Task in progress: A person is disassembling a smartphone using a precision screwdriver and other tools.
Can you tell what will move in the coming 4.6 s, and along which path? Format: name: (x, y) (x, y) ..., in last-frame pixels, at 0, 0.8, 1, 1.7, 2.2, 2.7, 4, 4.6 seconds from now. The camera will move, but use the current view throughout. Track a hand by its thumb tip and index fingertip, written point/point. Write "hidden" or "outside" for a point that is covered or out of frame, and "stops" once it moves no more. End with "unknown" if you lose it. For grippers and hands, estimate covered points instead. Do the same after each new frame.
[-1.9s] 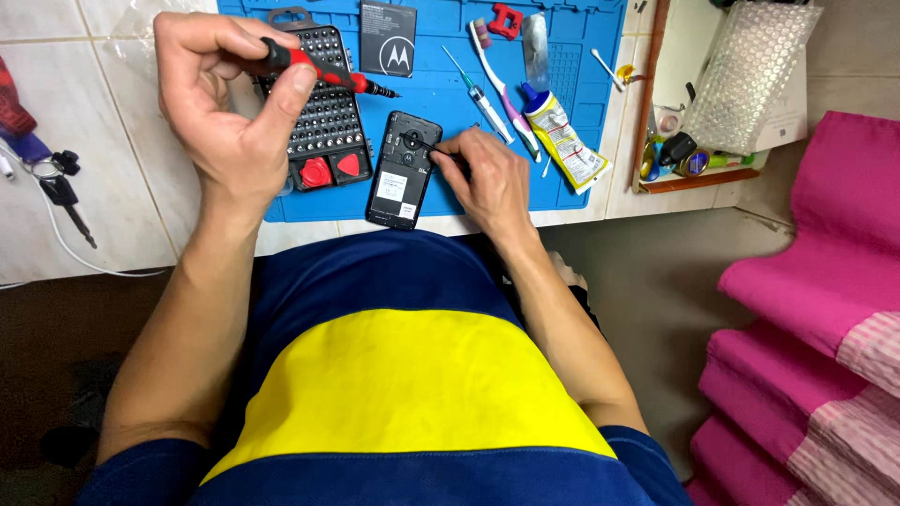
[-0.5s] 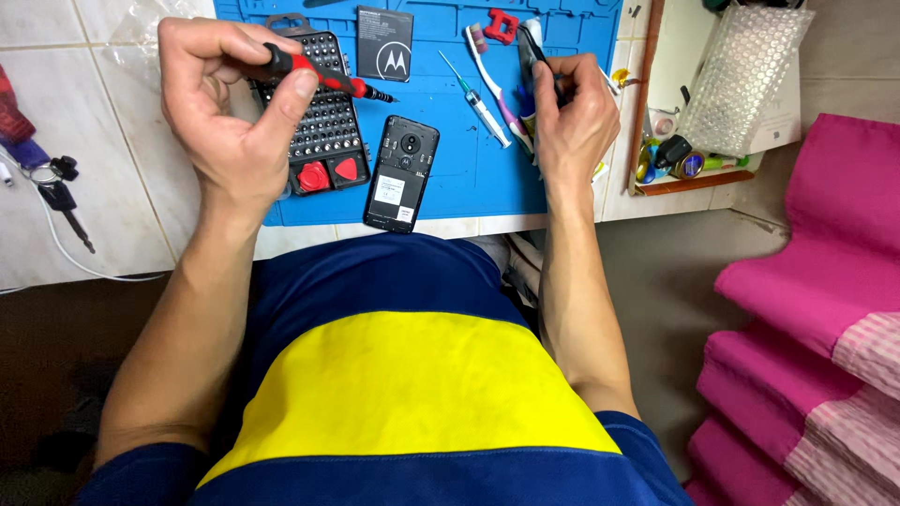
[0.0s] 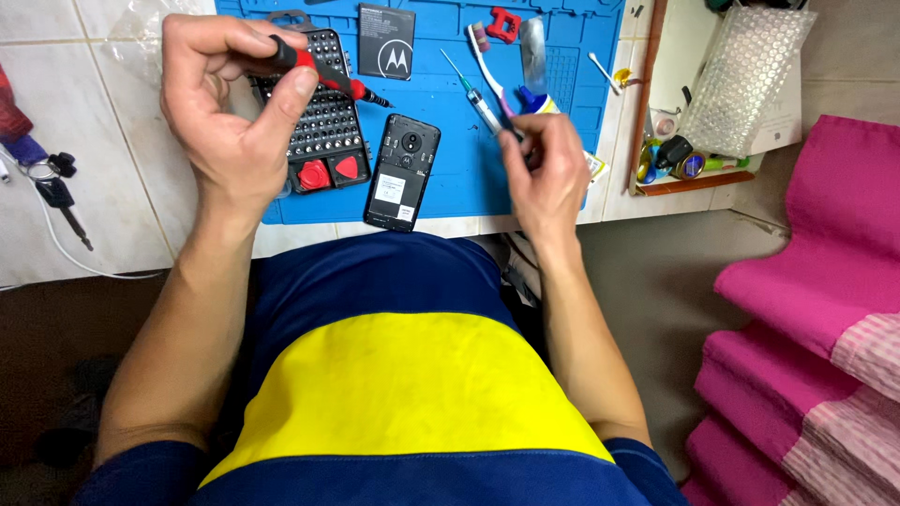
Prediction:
red and black precision screwdriver: (321, 70) (520, 112) (560, 120) (541, 137) (536, 147) (523, 113) (493, 132) (500, 130)
black curved-tip tweezers: (509, 124) (485, 159) stops
black smartphone with back cover off: (402, 173) (402, 173) (405, 173) (411, 155) stops
left hand: (305, 64)/(258, 47) (410, 182)/(412, 146) (384, 230)/(402, 172) (411, 216)/(414, 158) (391, 225)/(432, 102) (398, 219)/(421, 101) (438, 205)/(443, 195) (464, 201)/(475, 175)
right hand: (513, 129)/(523, 126) (487, 128)/(504, 115) (545, 120)/(632, 75) (560, 129)/(584, 141) (548, 145)/(570, 152) (539, 131)/(558, 133) (515, 142)/(525, 143) (542, 151)/(543, 152)

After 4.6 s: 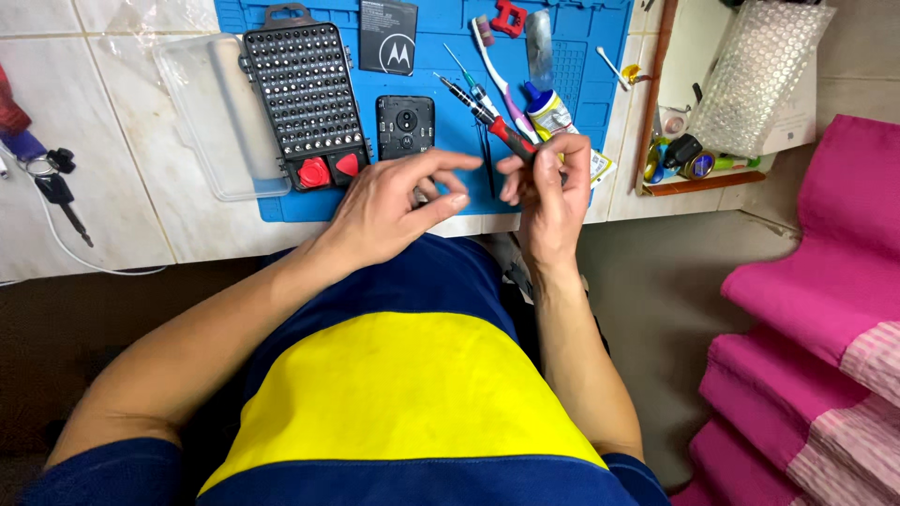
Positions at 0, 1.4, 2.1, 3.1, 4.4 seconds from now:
red and black precision screwdriver: (501, 129) (387, 125) (382, 116) (382, 115) (379, 125)
black curved-tip tweezers: (487, 159) (482, 155) (573, 130) (512, 118) (524, 117)
left hand: (463, 202)/(475, 176) (389, 136)/(375, 122) (381, 121)/(374, 102) (384, 121)/(378, 98) (379, 133)/(375, 108)
right hand: (544, 152)/(545, 152) (483, 165)/(499, 168) (600, 134)/(552, 134) (528, 120)/(521, 131) (535, 113)/(530, 124)

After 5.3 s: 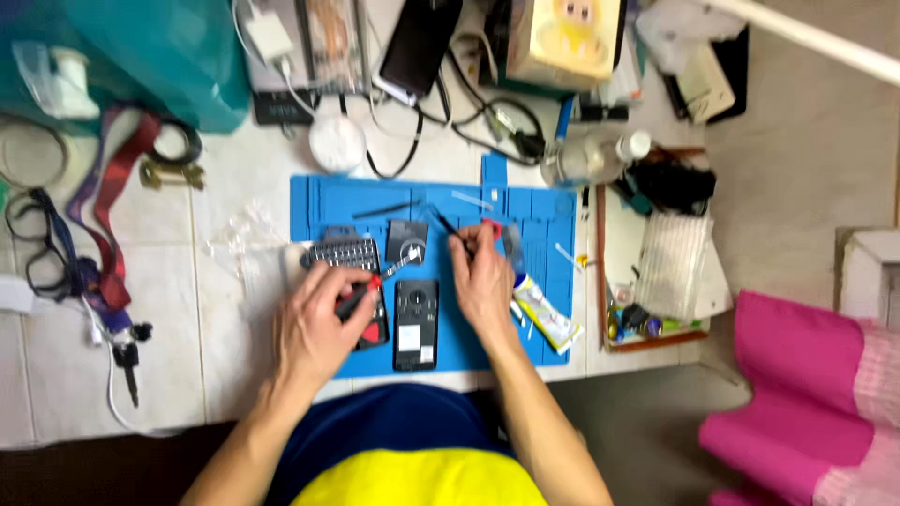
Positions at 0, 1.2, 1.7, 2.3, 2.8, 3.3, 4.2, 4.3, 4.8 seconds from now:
black curved-tip tweezers: (451, 231) (441, 192) (446, 189) (437, 184) (439, 195) (439, 189) (441, 190) (442, 192) (483, 275)
left hand: (371, 291)/(363, 282) (378, 296)/(375, 286) (378, 295)/(376, 286) (379, 295)/(377, 287) (378, 296)/(378, 287) (376, 296)/(376, 288) (377, 294)/(377, 285) (377, 293)/(377, 284) (385, 302)/(381, 291)
right hand: (455, 238)/(462, 237) (446, 205)/(454, 207) (451, 203)/(458, 204) (445, 197)/(454, 200) (445, 206)/(452, 211) (445, 202)/(453, 204) (448, 203)/(454, 205) (449, 205)/(457, 208) (490, 294)/(496, 296)

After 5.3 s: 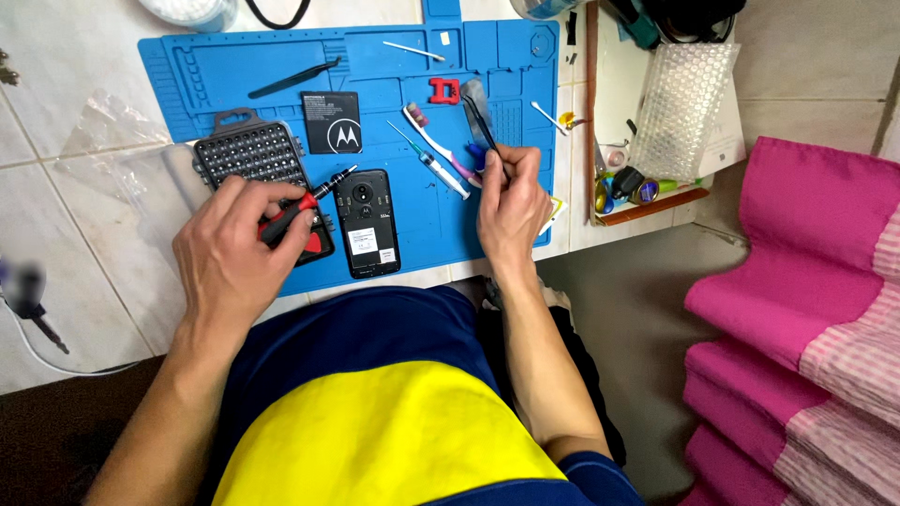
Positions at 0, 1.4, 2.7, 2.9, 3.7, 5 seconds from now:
red and black precision screwdriver: (305, 204) (373, 234) (415, 197) (406, 192) (384, 184) (367, 202)
black curved-tip tweezers: (489, 139) (424, 223) (424, 223) (424, 223) (424, 223) hidden
left hand: (302, 210)/(295, 197) (385, 256)/(390, 216) (365, 292)/(356, 228) (364, 287)/(364, 225) (356, 285)/(366, 227) (328, 205)/(343, 204)
right hand: (496, 156)/(500, 157) (393, 292)/(409, 248) (428, 192)/(449, 192) (413, 188)/(434, 187) (378, 176)/(403, 177) (346, 200)/(352, 180)

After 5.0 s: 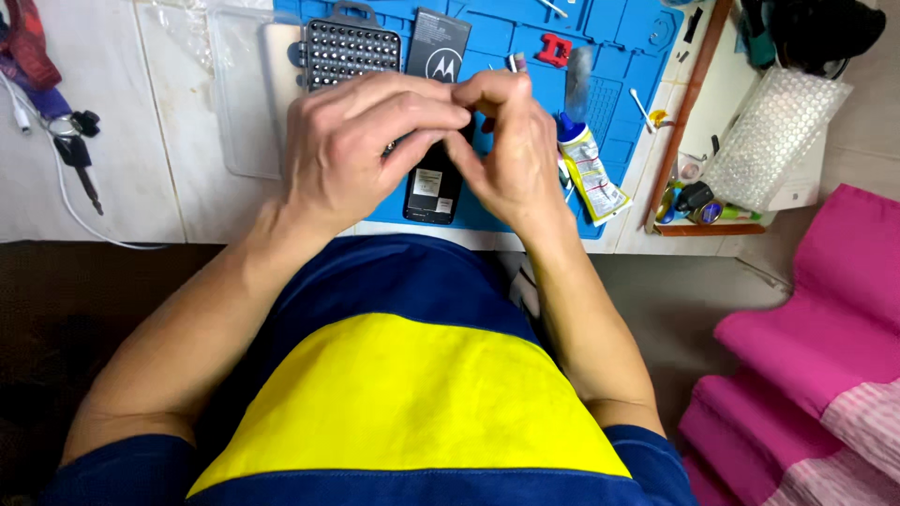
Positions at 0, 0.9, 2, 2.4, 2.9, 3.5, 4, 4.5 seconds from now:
red and black precision screwdriver: (481, 124) (448, 124) (474, 136) (467, 137) (451, 130) (457, 127) (463, 125) (495, 165)
left hand: (445, 114)/(464, 115) (452, 120)/(431, 130) (468, 139)/(466, 143) (465, 141)/(467, 147) (464, 151)/(438, 150) (444, 119)/(439, 129) (471, 128)/(451, 131) (504, 196)/(512, 191)
right hand: (450, 120)/(472, 96) (519, 206)/(534, 199) (508, 203)/(514, 204) (510, 203)/(513, 205) (508, 206)/(512, 209) (518, 199)/(517, 206) (520, 200)/(518, 206) (484, 199)/(520, 158)

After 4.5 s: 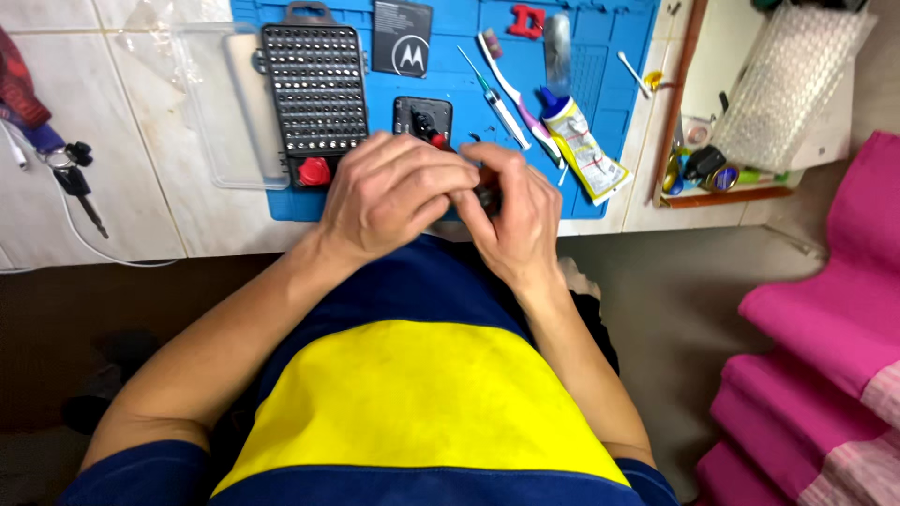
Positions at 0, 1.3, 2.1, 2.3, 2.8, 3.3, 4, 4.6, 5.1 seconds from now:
red and black precision screwdriver: (453, 155) (455, 129) (444, 121) (430, 120) (420, 97) (455, 123) (477, 179) (481, 172) (504, 179)
black smartphone with back cover off: (420, 149) (414, 153) (414, 153) (414, 154) (412, 154) (412, 154) (421, 156) (425, 168) (419, 185)
left hand: (463, 186)/(471, 180) (404, 179)/(413, 174) (404, 180)/(410, 176) (404, 179)/(410, 179) (401, 180)/(403, 181) (403, 179)/(406, 182) (394, 193)/(434, 90) (390, 180)/(438, 106) (387, 122)/(445, 98)
right hand: (448, 191)/(480, 144) (478, 131)/(491, 140) (461, 123)/(482, 127) (436, 120)/(448, 116) (419, 86)/(437, 80) (467, 130)/(486, 130) (462, 198)/(469, 193) (436, 180)/(458, 184) (443, 196)/(481, 211)

